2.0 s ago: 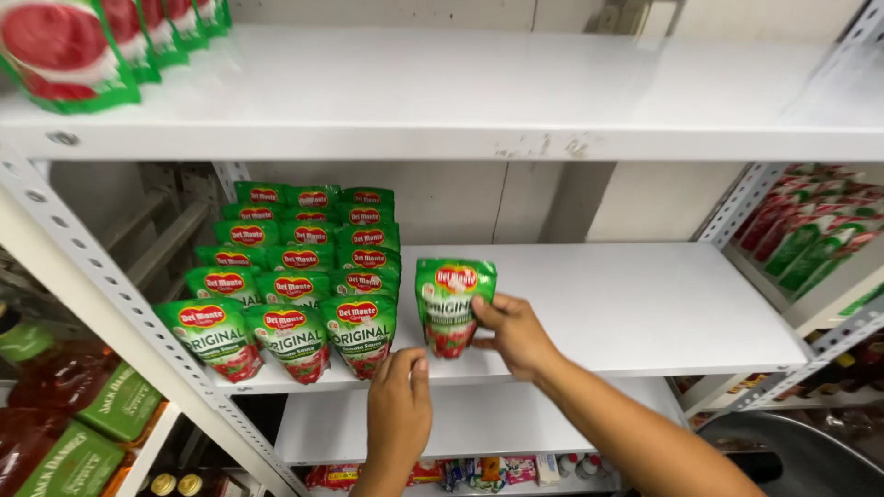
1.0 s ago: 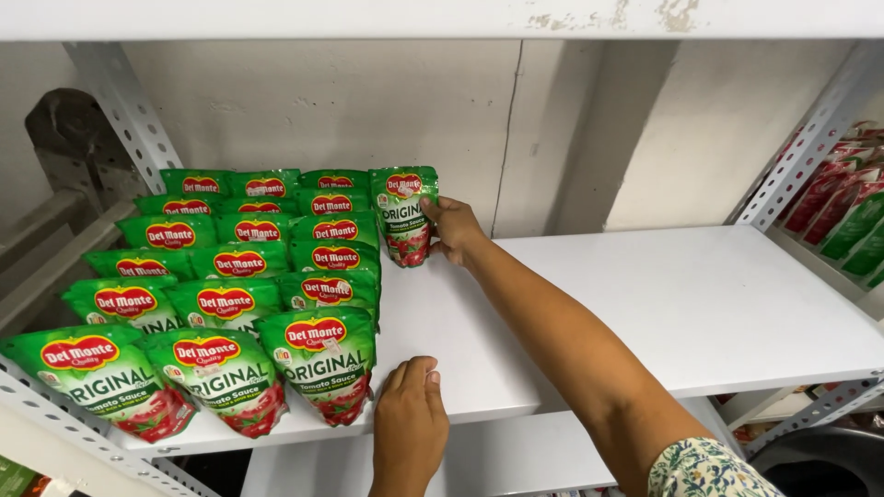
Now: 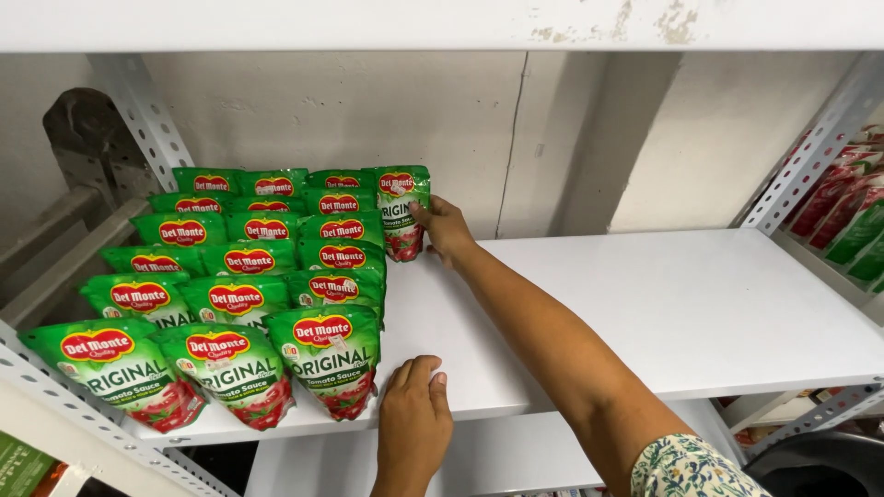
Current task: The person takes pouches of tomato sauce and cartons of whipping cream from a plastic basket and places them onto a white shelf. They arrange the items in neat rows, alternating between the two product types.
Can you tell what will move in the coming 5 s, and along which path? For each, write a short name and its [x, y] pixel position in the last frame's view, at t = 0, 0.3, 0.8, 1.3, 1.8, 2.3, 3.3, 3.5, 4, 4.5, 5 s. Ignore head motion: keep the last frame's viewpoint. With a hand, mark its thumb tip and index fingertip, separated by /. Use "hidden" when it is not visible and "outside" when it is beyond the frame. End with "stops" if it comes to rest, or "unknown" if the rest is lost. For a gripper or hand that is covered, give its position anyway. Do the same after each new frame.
left hand: [439, 376]/[436, 367] [425, 399]/[426, 386] outside unknown
right hand: [410, 202]/[412, 201] [441, 211]/[457, 206] outside outside outside outside outside outside outside outside outside

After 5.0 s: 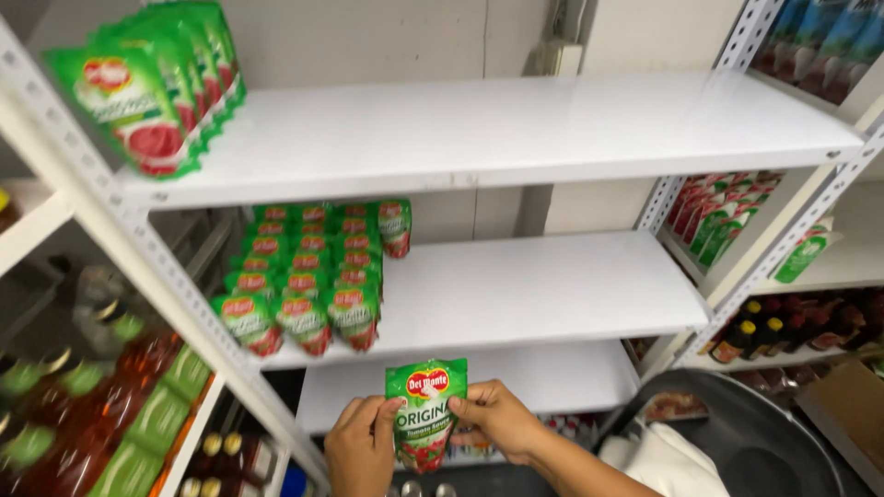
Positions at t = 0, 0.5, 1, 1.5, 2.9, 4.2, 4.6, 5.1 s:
green Del Monte tomato sauce pouch: [425, 413] [417, 268] [409, 233] stops
left hand: [395, 399]/[389, 403] [418, 316]/[415, 312] [418, 311]/[418, 309] [421, 312]/[420, 310] [426, 313]/[423, 311] outside outside outside
right hand: [450, 402]/[440, 412] [436, 259]/[428, 270] [422, 221]/[415, 232] [419, 219]/[413, 227] [413, 218]/[415, 213] outside outside outside

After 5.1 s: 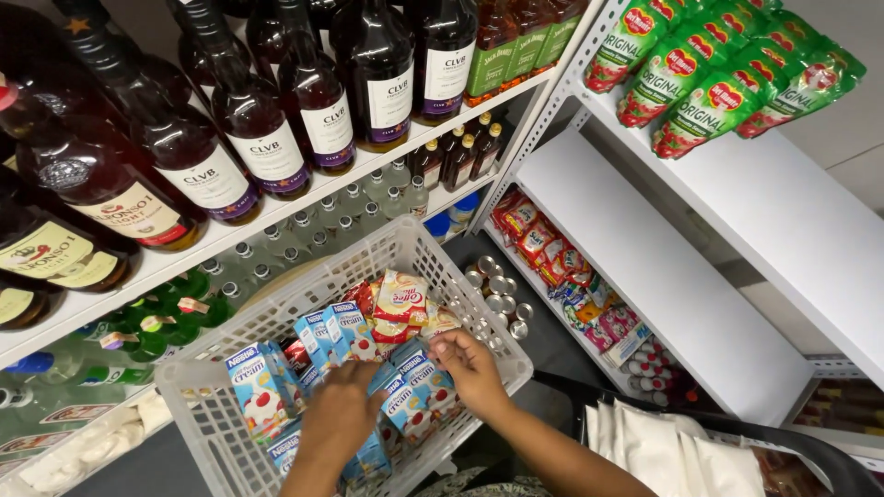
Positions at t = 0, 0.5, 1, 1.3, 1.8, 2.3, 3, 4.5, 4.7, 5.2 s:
blue Nestle cream carton: [403, 411] [405, 409] [440, 356] [481, 336] [537, 337] [639, 317] [751, 194] [756, 128] stops
left hand: [383, 391]/[373, 360] [404, 406]/[394, 362] [441, 324]/[426, 286] [463, 311]/[455, 281] [538, 330]/[533, 296] [643, 318]/[647, 277] [665, 228]/[670, 200] [667, 230]/[681, 208] [672, 212]/[691, 198] [449, 301]/[452, 277]
right hand: [441, 347]/[432, 347] [440, 350]/[436, 344] [450, 365]/[442, 328] [495, 337]/[488, 315] [573, 351]/[566, 316] [667, 338]/[670, 311] [783, 196]/[795, 185] [803, 143]/[852, 137] [754, 199]/[788, 184] [495, 325]/[493, 311]

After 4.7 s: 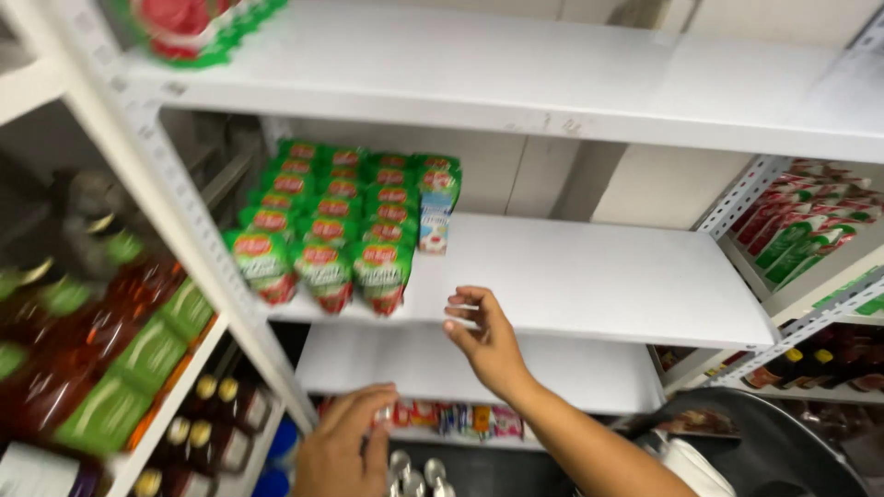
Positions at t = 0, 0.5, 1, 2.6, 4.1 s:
blue Nestle cream carton: hidden hidden outside outside [435, 248]
left hand: [385, 421]/[388, 395] outside outside outside unknown
right hand: [447, 325]/[458, 292] outside outside outside [439, 250]/[449, 236]

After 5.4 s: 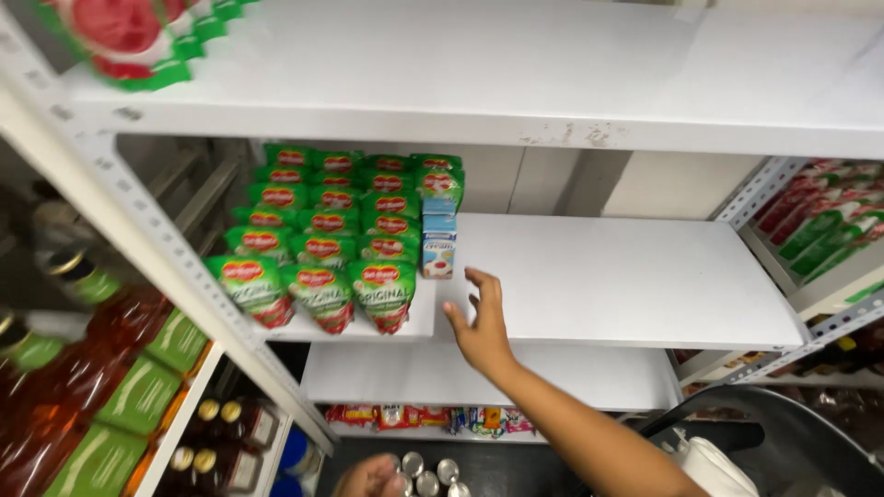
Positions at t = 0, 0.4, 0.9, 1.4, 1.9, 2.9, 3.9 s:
blue Nestle cream carton: hidden hidden outside outside outside [461, 323] [448, 264]
right hand: [445, 304]/[467, 270] outside outside outside outside [465, 335]/[468, 302] [455, 275]/[466, 252]

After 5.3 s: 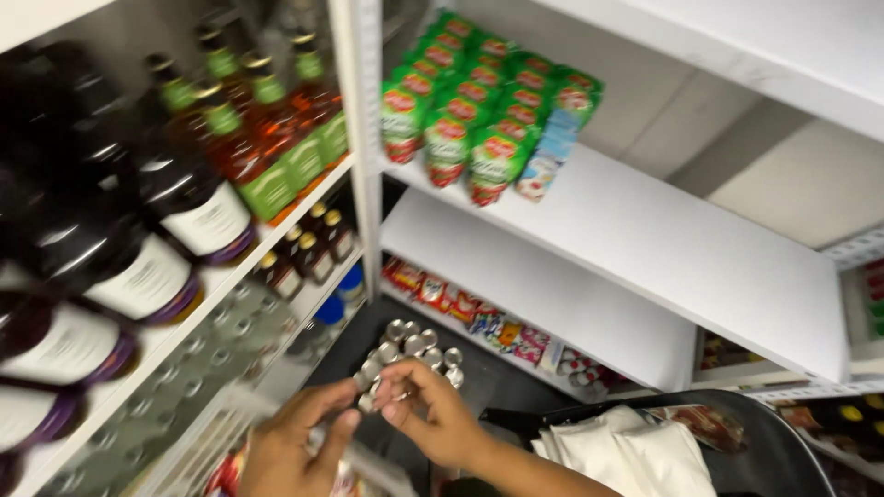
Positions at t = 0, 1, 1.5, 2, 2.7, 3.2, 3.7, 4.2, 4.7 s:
blue Nestle cream carton: hidden outside outside [387, 469] [529, 288] [542, 207] [544, 178] stops
left hand: [351, 412]/[349, 383] outside outside [373, 446]/[366, 403] [518, 301]/[516, 283] [530, 219]/[528, 203] [538, 203]/[527, 189] [542, 209]/[531, 192] [540, 213]/[530, 192]
right hand: [388, 404]/[384, 377] outside/[299, 478] outside/[307, 485] [399, 479]/[398, 436] [541, 306]/[554, 272] [547, 222]/[561, 197] [549, 199]/[564, 178] [550, 202]/[559, 185] [550, 200]/[559, 184]

